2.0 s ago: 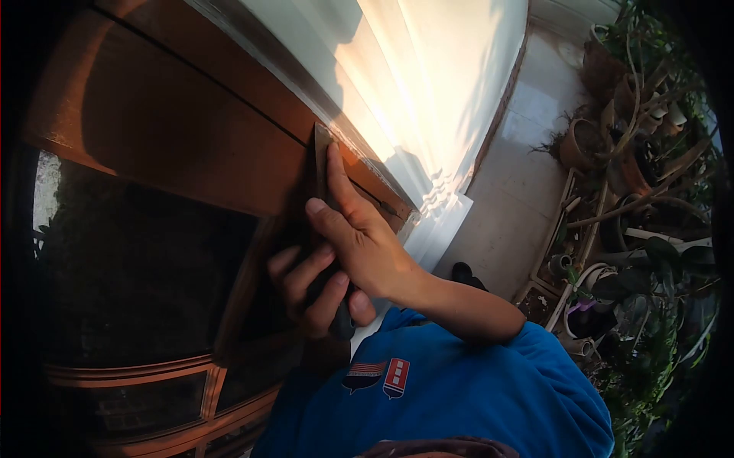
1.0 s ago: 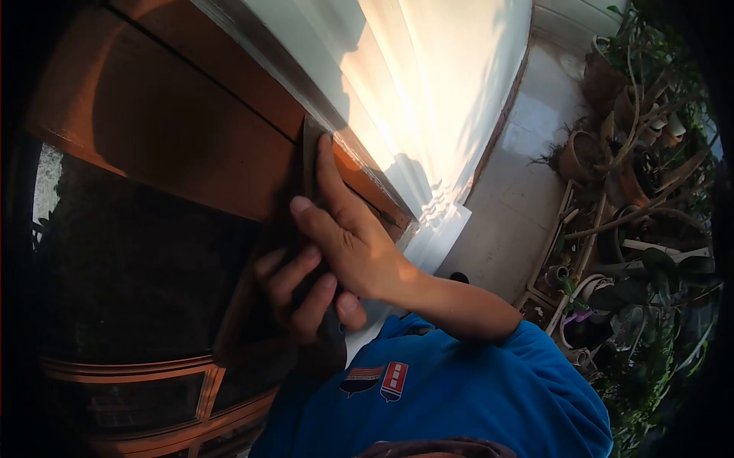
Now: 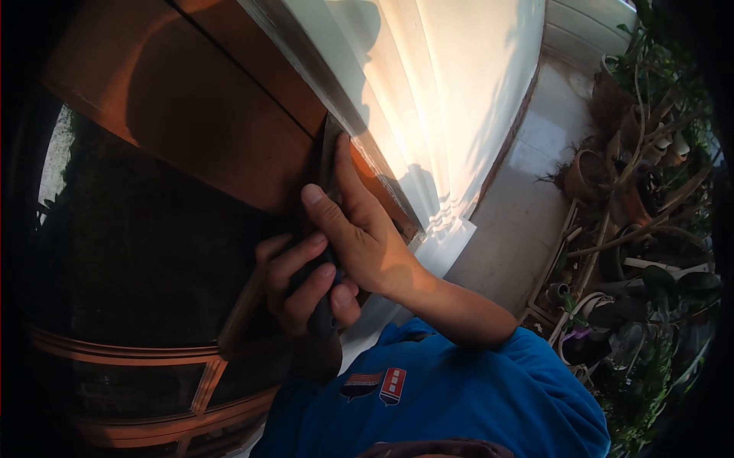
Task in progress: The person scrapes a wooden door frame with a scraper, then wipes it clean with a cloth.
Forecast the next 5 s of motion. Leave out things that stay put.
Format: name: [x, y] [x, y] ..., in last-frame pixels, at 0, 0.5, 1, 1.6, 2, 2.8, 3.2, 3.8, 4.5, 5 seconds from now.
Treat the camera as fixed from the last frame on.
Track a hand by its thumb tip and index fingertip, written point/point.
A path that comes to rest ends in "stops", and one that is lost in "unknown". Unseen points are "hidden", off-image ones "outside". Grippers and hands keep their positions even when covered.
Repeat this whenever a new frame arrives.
metal scraper with black and blue handle: [321, 228] [313, 223] [300, 215] [287, 207] [295, 198] [272, 198] [272, 196] [263, 188] [255, 181] [240, 165]
left hand: [340, 283]/[329, 263] [324, 286]/[312, 260] [316, 275]/[299, 251] [300, 272]/[281, 245] [307, 273]/[289, 245] [284, 284]/[258, 259] [284, 278]/[257, 249] [270, 276]/[245, 246] [260, 280]/[230, 242] [240, 278]/[205, 235]
right hand: [310, 189]/[339, 143] [297, 180]/[328, 137] [282, 171]/[317, 125] [276, 162]/[315, 109] [320, 179]/[314, 103] [300, 161]/[298, 84] [294, 160]/[295, 78] [290, 153]/[288, 69] [286, 144]/[281, 55] [276, 135]/[266, 46]

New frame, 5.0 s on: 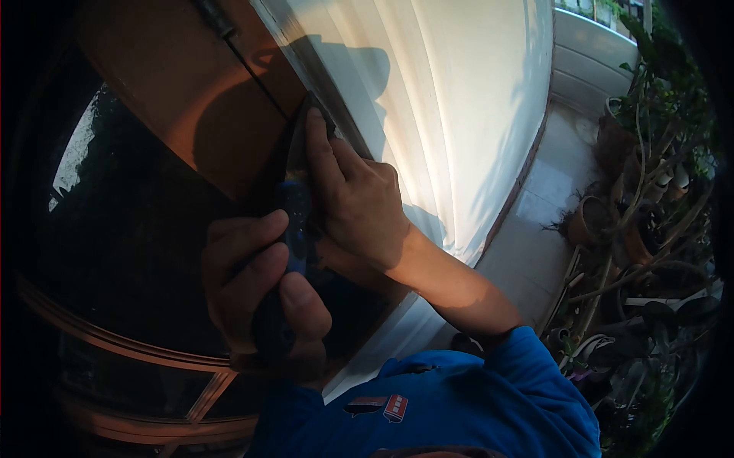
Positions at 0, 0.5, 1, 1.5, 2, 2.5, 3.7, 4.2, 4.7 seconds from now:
metal scraper with black and blue handle: [292, 206] [269, 186] [265, 180] [235, 161] [226, 143] [247, 163] [209, 128] [210, 125] [224, 126]
left hand: [294, 283]/[278, 251] [260, 264]/[239, 227] [249, 258]/[227, 216] [186, 242]/[171, 200] [173, 202]/[161, 170] [216, 239]/[194, 200] [132, 187]/[138, 154] [149, 188]/[143, 159] [175, 177]/[165, 154]
right hand: [312, 183]/[312, 112] [303, 157]/[297, 85] [299, 149]/[292, 73] [271, 141]/[276, 67] [270, 127]/[273, 46] [276, 137]/[278, 59] [253, 114]/[261, 31] [249, 120]/[259, 33] [258, 123]/[265, 34]

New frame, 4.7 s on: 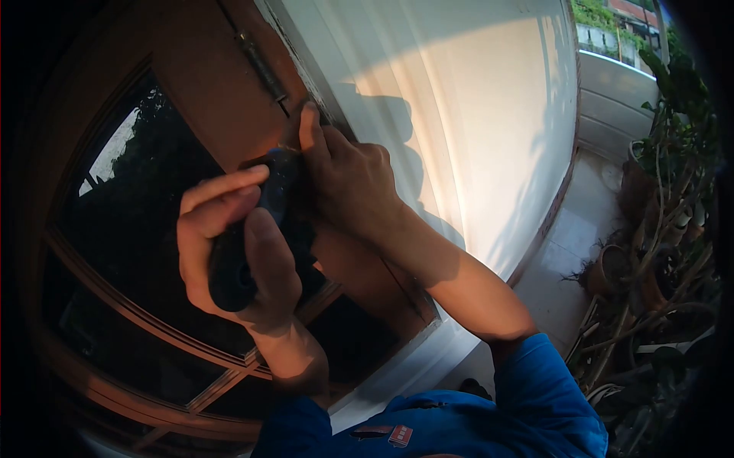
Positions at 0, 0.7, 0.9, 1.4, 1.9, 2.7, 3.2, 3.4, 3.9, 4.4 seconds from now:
metal scraper with black and blue handle: [279, 174] [314, 221] [226, 143] [188, 74] [192, 82] [175, 52] [179, 65] [169, 35] [190, 63] [205, 80]
left hand: [254, 206]/[245, 190] [334, 281]/[312, 268] [208, 213]/[183, 190] [135, 83]/[138, 78] [128, 102]/[140, 95] [116, 55]/[129, 54] [114, 64]/[129, 60] [112, 38]/[126, 39] [131, 61]/[138, 61] [144, 89]/[151, 86]
right hand: [300, 170]/[309, 103] [331, 184]/[327, 128] [271, 106]/[267, 50] [255, 62]/[266, 24] [253, 68]/[264, 26] [244, 53]/[258, 11] [244, 56]/[256, 19] [241, 36]/outside [256, 59]/[263, 20] [264, 73]/[271, 31]

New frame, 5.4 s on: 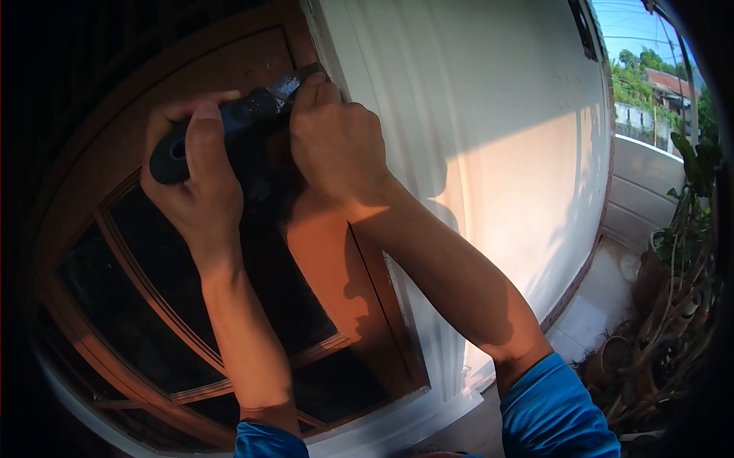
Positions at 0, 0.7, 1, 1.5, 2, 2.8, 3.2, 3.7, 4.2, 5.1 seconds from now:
metal scraper with black and blue handle: [255, 108] [246, 77] [254, 97] [239, 65] [225, 29] [229, 24] [228, 16] [228, 13] outside outside
left hand: [208, 105]/[218, 104] [204, 57]/[214, 63] [210, 84]/[220, 87] [195, 43]/[204, 50] [192, 3]/[201, 10] outside/[200, 7] outside outside outside outside
right hand: [309, 117]/[323, 80] [305, 96]/[318, 72] [307, 108]/[319, 92] [293, 75]/[306, 61] [282, 50]/[296, 39] [278, 46]/[285, 44] [275, 40]/[283, 38] [275, 42]/[286, 33] [274, 24]/[281, 24] [267, 17]/[277, 16]

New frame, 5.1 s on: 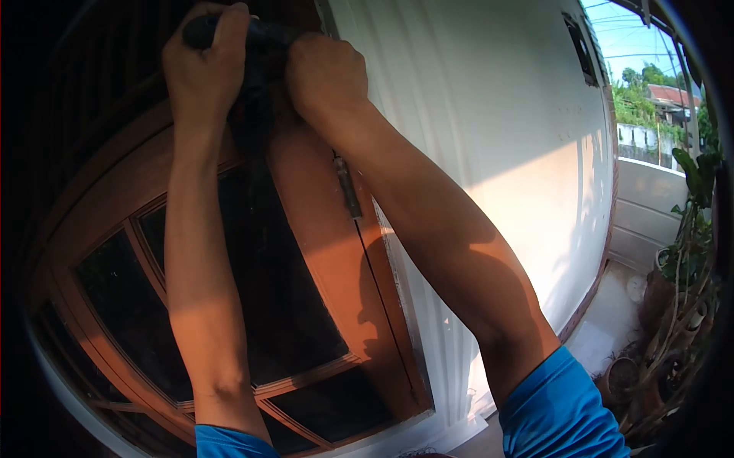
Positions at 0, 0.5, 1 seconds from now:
metal scraper with black and blue handle: [262, 34] [258, 33] [248, 27]
left hand: [237, 6]/[239, 17] [231, 9]/[236, 15] [220, 0]/[222, 4]

